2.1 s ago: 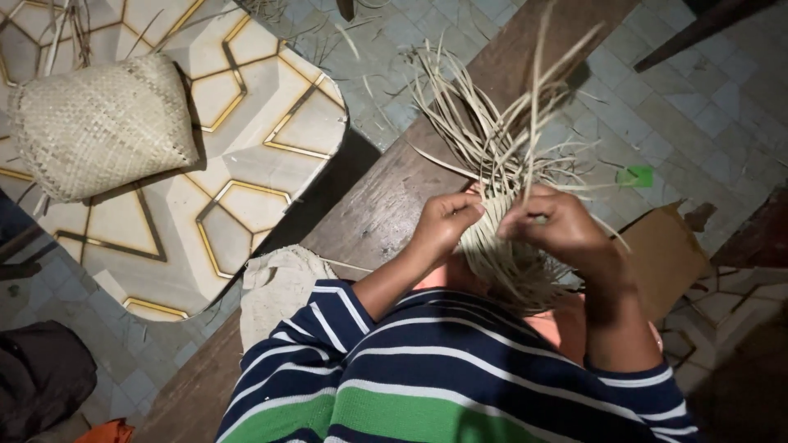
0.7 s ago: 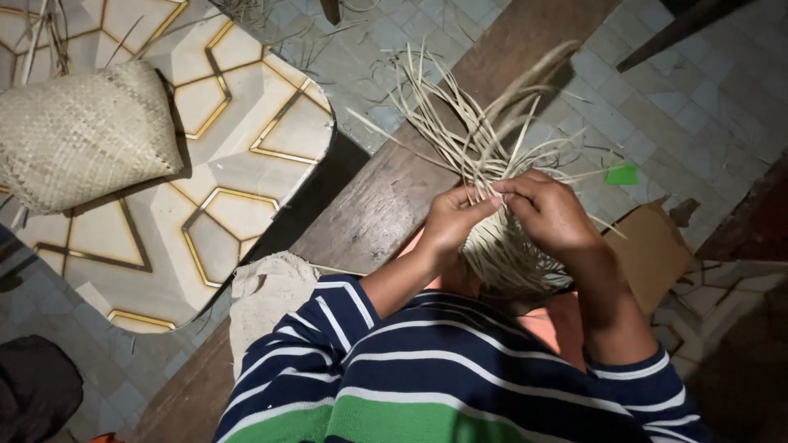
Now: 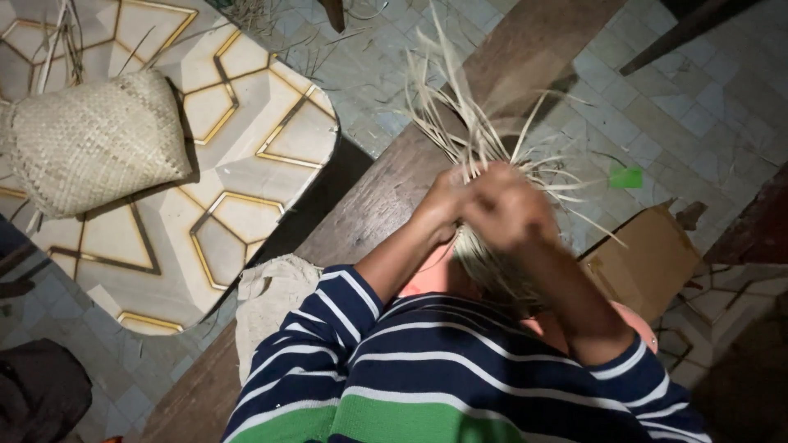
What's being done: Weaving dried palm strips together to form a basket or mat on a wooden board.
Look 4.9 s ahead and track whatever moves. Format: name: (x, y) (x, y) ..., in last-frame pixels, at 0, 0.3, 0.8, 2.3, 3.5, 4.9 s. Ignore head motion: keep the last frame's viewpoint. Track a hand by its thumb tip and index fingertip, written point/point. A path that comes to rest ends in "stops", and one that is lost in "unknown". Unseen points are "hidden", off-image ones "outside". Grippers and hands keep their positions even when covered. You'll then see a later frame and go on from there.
partly woven palm strip basket with loose ends: (492, 212) (491, 211) (494, 212) (482, 219) (478, 227) (492, 238)
left hand: (498, 181)/(498, 164) (492, 171)/(494, 165) (472, 203)/(476, 197) (318, 103)/(359, 68) (269, 57)/(271, 41) (480, 241)/(482, 234)
right hand: (463, 205)/(470, 204) (495, 209)/(491, 197) (497, 193)/(500, 188) (494, 196)/(496, 201) (492, 217)/(490, 219) (503, 251)/(502, 241)

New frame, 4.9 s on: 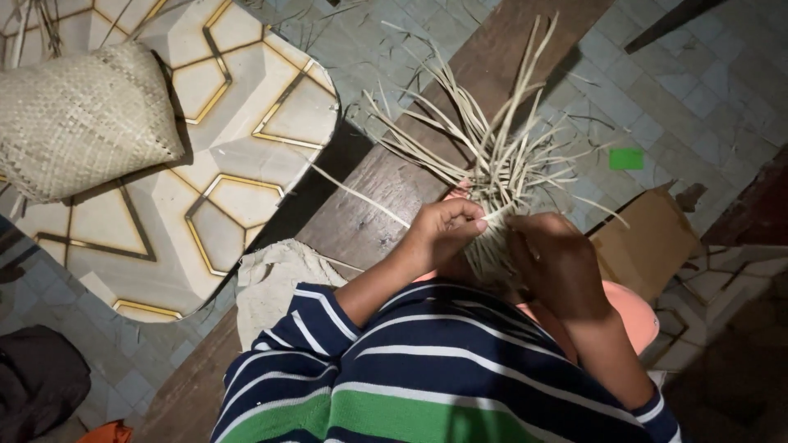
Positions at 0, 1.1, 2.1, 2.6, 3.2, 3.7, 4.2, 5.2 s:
left hand: (485, 222)/(486, 215) (474, 213)/(470, 203) (488, 225)/(489, 218) (487, 230)/(491, 227) (480, 214)/(482, 211) (488, 221)/(491, 216) (493, 225)/(494, 221) (483, 232)/(480, 233)
right hand: (508, 232)/(507, 222) (502, 237)/(499, 251) (546, 205)/(537, 194) (529, 218)/(519, 211) (515, 210)/(504, 205) (516, 249)/(500, 208) (497, 210)/(496, 202) (494, 251)/(486, 234)

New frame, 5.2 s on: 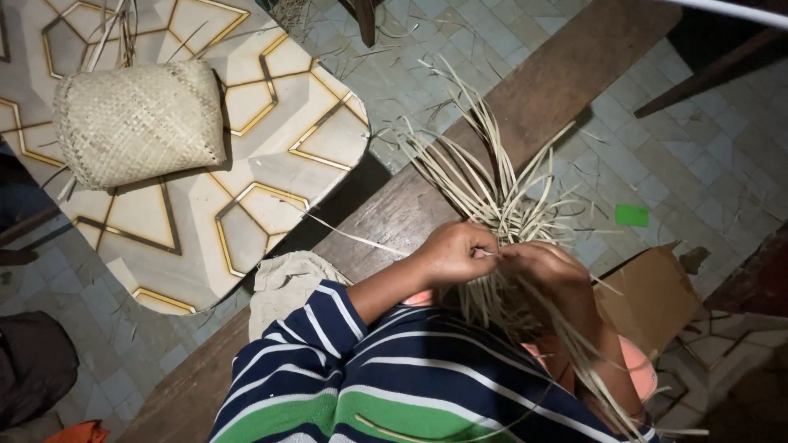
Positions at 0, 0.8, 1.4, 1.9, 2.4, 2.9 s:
left hand: (498, 261)/(495, 261) (479, 244)/(485, 244) (503, 247)/(503, 250) (490, 238)/(489, 238) (495, 240)/(494, 241) (504, 246)/(509, 241)
right hand: (510, 277)/(502, 261) (515, 276)/(515, 256) (525, 237)/(526, 239) (527, 270)/(529, 250) (576, 294)/(562, 281) (542, 246)/(543, 237)

